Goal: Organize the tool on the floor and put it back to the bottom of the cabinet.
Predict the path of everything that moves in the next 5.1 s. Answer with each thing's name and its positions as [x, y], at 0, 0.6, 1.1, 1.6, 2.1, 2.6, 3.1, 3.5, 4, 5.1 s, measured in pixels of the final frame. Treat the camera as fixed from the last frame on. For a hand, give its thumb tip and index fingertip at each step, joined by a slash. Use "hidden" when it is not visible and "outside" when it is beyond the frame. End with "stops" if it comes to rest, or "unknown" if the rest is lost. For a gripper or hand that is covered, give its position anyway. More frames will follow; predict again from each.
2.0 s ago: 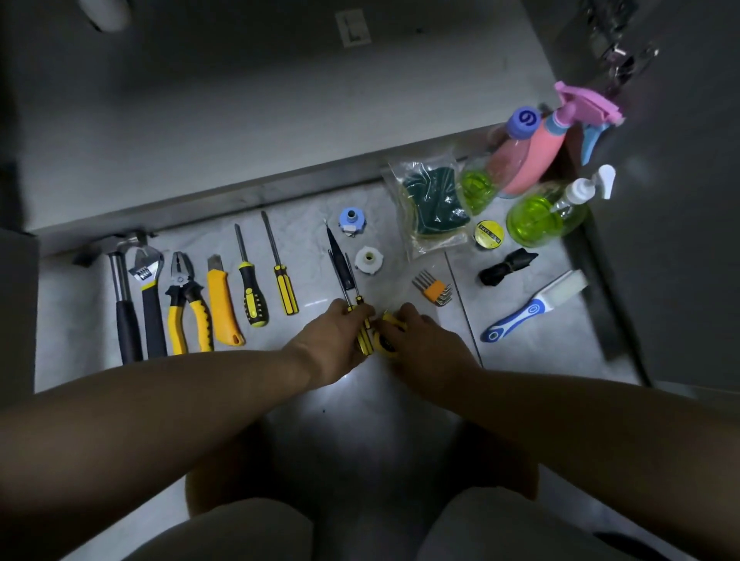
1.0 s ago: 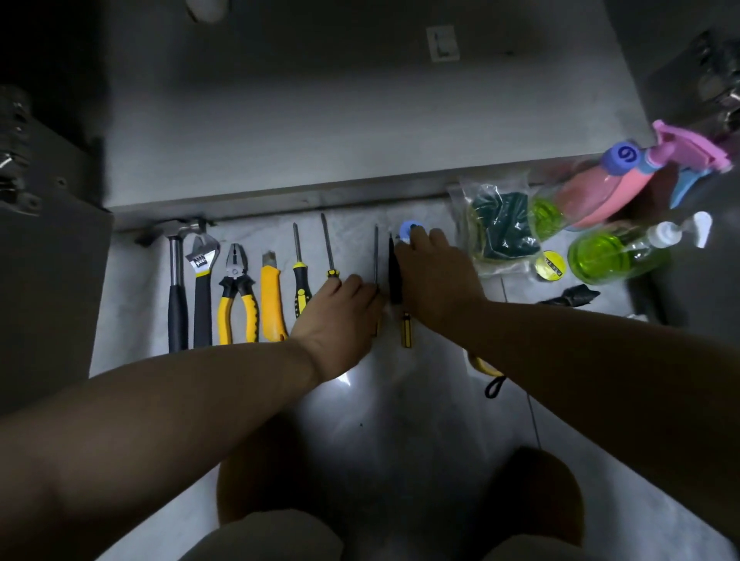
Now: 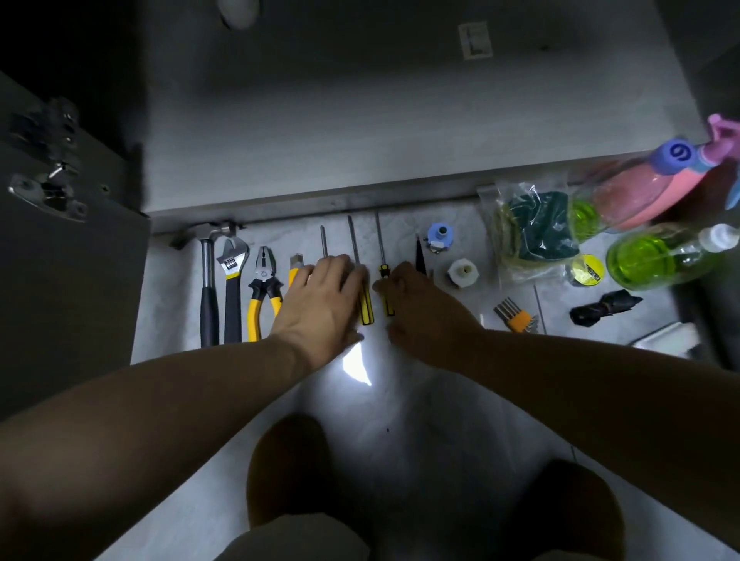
screwdriver with thick black and yellow grip: [325, 249] [319, 273] [316, 266] [316, 256] stops
long yellow striped screwdriver: [360, 272] [353, 271] [340, 268] [340, 266] [336, 268] [339, 255] stops
long yellow striped screwdriver: [384, 266] [368, 263] [364, 261] [364, 264] [356, 266] [355, 268] [359, 267] [354, 268] [369, 253] [369, 253]
small yellow striped screwdriver: [433, 316] [433, 316] [433, 316] [433, 316] [433, 316] [433, 316] [431, 324] [393, 281] [405, 277] [405, 277]
slim black pointed tool: [420, 258] [420, 258] [420, 258] [420, 258] [420, 258] [420, 258] [420, 258] [420, 258] [416, 266] [420, 276]
left hand: [362, 338]/[359, 266] [314, 320]/[324, 270] [315, 309]/[323, 259] [349, 320]/[349, 273] [345, 315]/[345, 269] [370, 320]/[376, 265] [370, 317]/[372, 276] [369, 314]/[371, 272] [367, 313]/[371, 264] [402, 281]/[422, 247]
right hand: [390, 325]/[379, 281] [363, 309]/[350, 279] [353, 311]/[339, 272] [389, 312]/[378, 269] [379, 305]/[366, 275] [416, 336]/[417, 297] [429, 349]/[424, 313] [407, 308]/[393, 284] [411, 315]/[404, 278] [470, 288]/[456, 268]

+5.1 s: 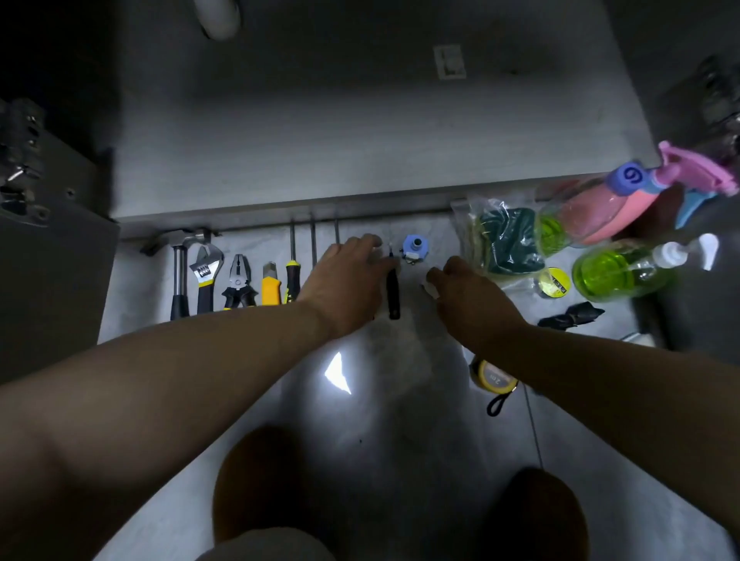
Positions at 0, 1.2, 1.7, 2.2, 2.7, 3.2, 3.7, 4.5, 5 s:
round blue fitting: [415, 246] [408, 224] stops
round white fitting: [432, 288] [432, 239] [444, 219] stops
yellow tape measure: [495, 375] [495, 375] [495, 375] [505, 373] [453, 343] [436, 308] [420, 272] [413, 274] [413, 274]
hex key set in orange holder: [489, 328] [489, 328] [489, 328] [489, 328] [489, 328] [483, 327] [460, 302] [454, 287] [454, 287]
left hand: [378, 291]/[399, 258] [383, 269]/[410, 222] [390, 275]/[412, 222] [428, 323]/[438, 304] [438, 371]/[466, 324] [414, 358]/[452, 313] [411, 322]/[432, 274] [378, 344]/[385, 330] [118, 333]/[160, 292]
right hand: [444, 299]/[431, 279] [437, 282]/[438, 251] [429, 272]/[452, 229] [504, 393]/[495, 328] [474, 366]/[472, 348] [477, 384]/[481, 334] [451, 373]/[456, 321] [457, 367]/[451, 345] [338, 422]/[338, 355]

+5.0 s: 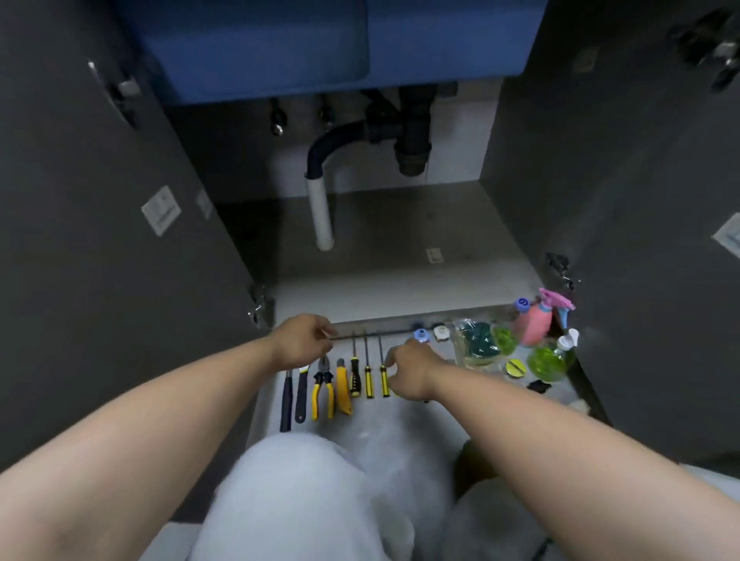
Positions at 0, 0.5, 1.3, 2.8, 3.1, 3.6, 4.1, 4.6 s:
claw hammer with black handle: [287, 393] [286, 376] [315, 386] [370, 304] [389, 206] [362, 205] [298, 260] [289, 277]
adjustable wrench: [302, 391] [302, 391] [302, 391] [319, 309] [363, 235] [386, 227] [394, 271] [372, 285]
left hand: [327, 345]/[333, 337] [298, 407]/[290, 388] [322, 409]/[322, 403] [323, 313]/[331, 319] [365, 232]/[380, 244] [377, 226]/[386, 254] [296, 274]/[293, 284] [295, 289]/[289, 292]
right hand: [393, 374]/[390, 362] [357, 400]/[352, 395] [319, 397]/[325, 387] [358, 307]/[366, 311] [375, 232]/[369, 247] [382, 231]/[377, 239] [389, 272]/[389, 272] [367, 289]/[367, 291]

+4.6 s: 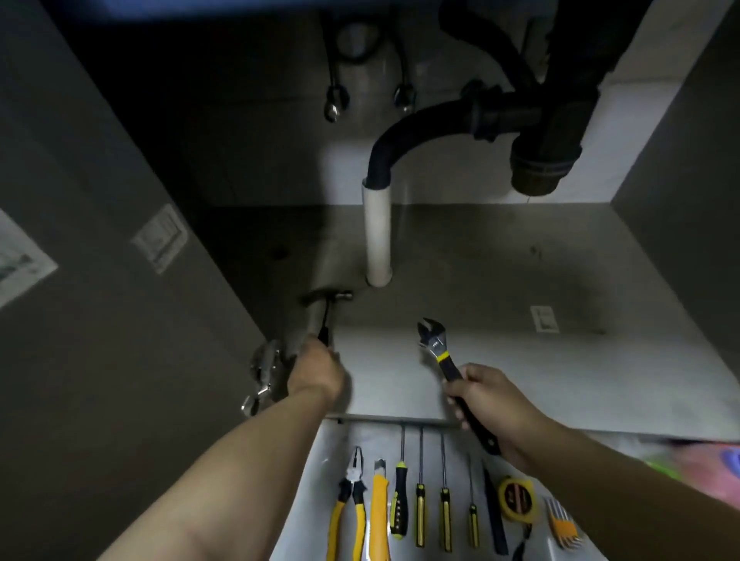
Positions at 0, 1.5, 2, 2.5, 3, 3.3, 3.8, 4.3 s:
claw hammer with black handle: [325, 330] [308, 324] stops
adjustable wrench: [456, 382] [413, 376] [352, 341] [336, 329] [333, 330] stops
left hand: [331, 352]/[322, 353] [402, 368]/[408, 376] [351, 338]/[361, 351] [341, 363]/[343, 338] [326, 366]/[336, 337] [324, 365]/[336, 335] [354, 508]/[344, 488] [366, 524]/[341, 512]
right hand: [447, 388]/[448, 394] [411, 384]/[400, 372] [418, 401]/[425, 362] [421, 448]/[430, 376] [423, 449]/[430, 376] [424, 452]/[429, 379] [441, 492]/[425, 467] [401, 538]/[388, 532]

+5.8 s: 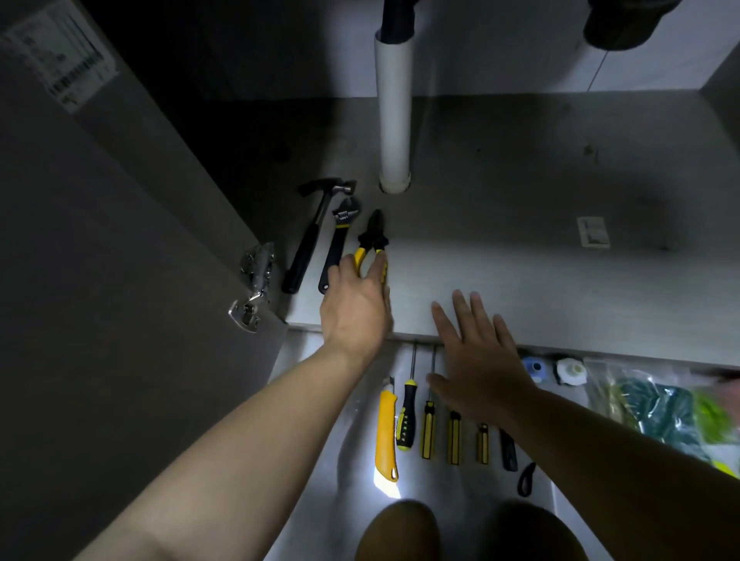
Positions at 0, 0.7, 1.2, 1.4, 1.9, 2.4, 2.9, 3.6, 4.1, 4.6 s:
yellow utility knife: [386, 430] [386, 430] [386, 430] [387, 425] [351, 419] [381, 297] [402, 254] stops
screwdriver with thick black and yellow grip: [409, 396] [409, 396] [409, 396] [409, 398] [396, 406] [445, 336] [456, 271] [453, 275] [452, 275] [427, 248]
left hand: [384, 284]/[378, 246] [375, 278]/[370, 238] [389, 426]/[375, 410] [398, 431]/[380, 415] [349, 419]/[359, 424] [387, 313]/[393, 290] [422, 285]/[414, 255] [395, 293]/[401, 262] [395, 301]/[399, 260] [394, 356]/[388, 316]
right hand: [423, 369]/[437, 295] [422, 370]/[437, 296] [451, 414]/[439, 386] [408, 442]/[401, 395] [392, 449]/[385, 413] [448, 387]/[440, 363] [445, 318]/[441, 278] [446, 318]/[447, 271] [448, 321]/[448, 271] [424, 283]/[430, 250]

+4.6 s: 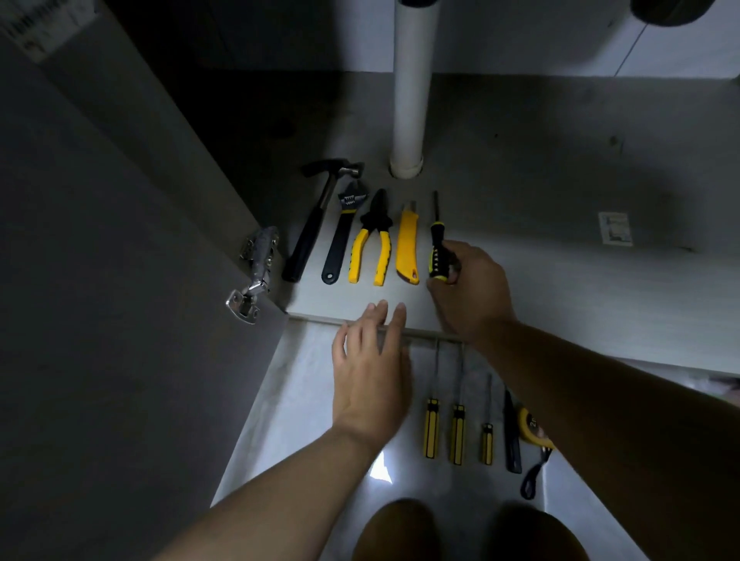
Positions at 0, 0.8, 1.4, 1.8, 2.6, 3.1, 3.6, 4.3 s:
long yellow striped screwdriver: [432, 399] [432, 399] [434, 403] [429, 445] [483, 260] [484, 251] [474, 235] [467, 233]
long yellow striped screwdriver: [459, 405] [459, 405] [457, 408] [462, 442] [526, 264] stops
left hand: [400, 351]/[395, 309] [401, 365]/[393, 311] [433, 431]/[420, 401] [435, 489]/[430, 452] [488, 281]/[468, 262] [453, 306]/[479, 265] [445, 282]/[460, 257] [442, 282]/[456, 257]
right hand: [434, 276]/[442, 241] [434, 290]/[453, 250] [454, 434]/[461, 428] [461, 492]/[470, 480] [509, 287]/[524, 290] [509, 303]/[524, 290] [506, 304]/[522, 289] [504, 307]/[522, 277]

